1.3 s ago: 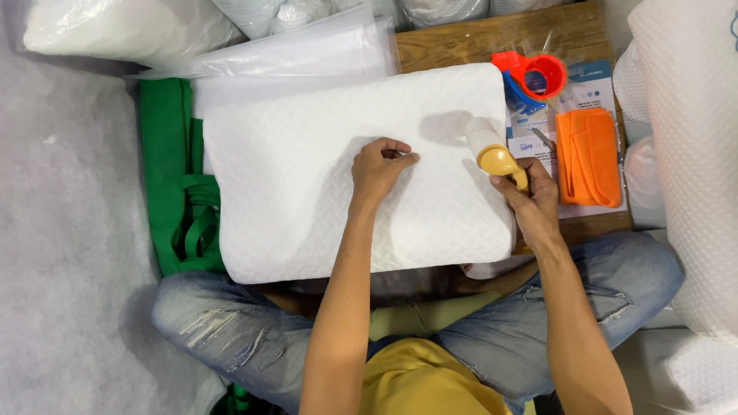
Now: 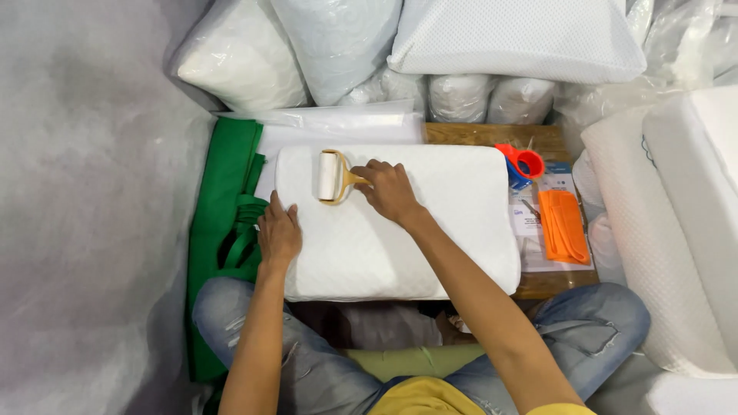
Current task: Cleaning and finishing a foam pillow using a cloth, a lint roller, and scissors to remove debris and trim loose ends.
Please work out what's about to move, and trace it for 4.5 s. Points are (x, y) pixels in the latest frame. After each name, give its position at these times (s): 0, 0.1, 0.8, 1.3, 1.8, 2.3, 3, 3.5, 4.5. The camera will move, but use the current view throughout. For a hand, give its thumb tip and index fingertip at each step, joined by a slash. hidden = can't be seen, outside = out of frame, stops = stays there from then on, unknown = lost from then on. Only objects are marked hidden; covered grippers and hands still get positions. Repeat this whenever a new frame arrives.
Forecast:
lint roller with yellow handle: (337, 178) (356, 177) (489, 163) (293, 170) (359, 188) (507, 200) (288, 218) (423, 220) (278, 268)
left hand: (291, 207)/(274, 194) (291, 207)/(274, 194) (278, 210)/(281, 200) (263, 200)/(273, 200) (290, 218)/(285, 211) (268, 219)/(277, 213) (236, 197)/(264, 209) (285, 211)/(268, 214) (261, 201)/(277, 219)
right hand: (362, 186)/(355, 172) (380, 183)/(374, 169) (511, 167)/(507, 148) (321, 170)/(309, 159) (382, 194)/(375, 179) (528, 207)/(529, 192) (315, 217)/(306, 203) (447, 224)/(445, 208) (309, 273)/(298, 256)

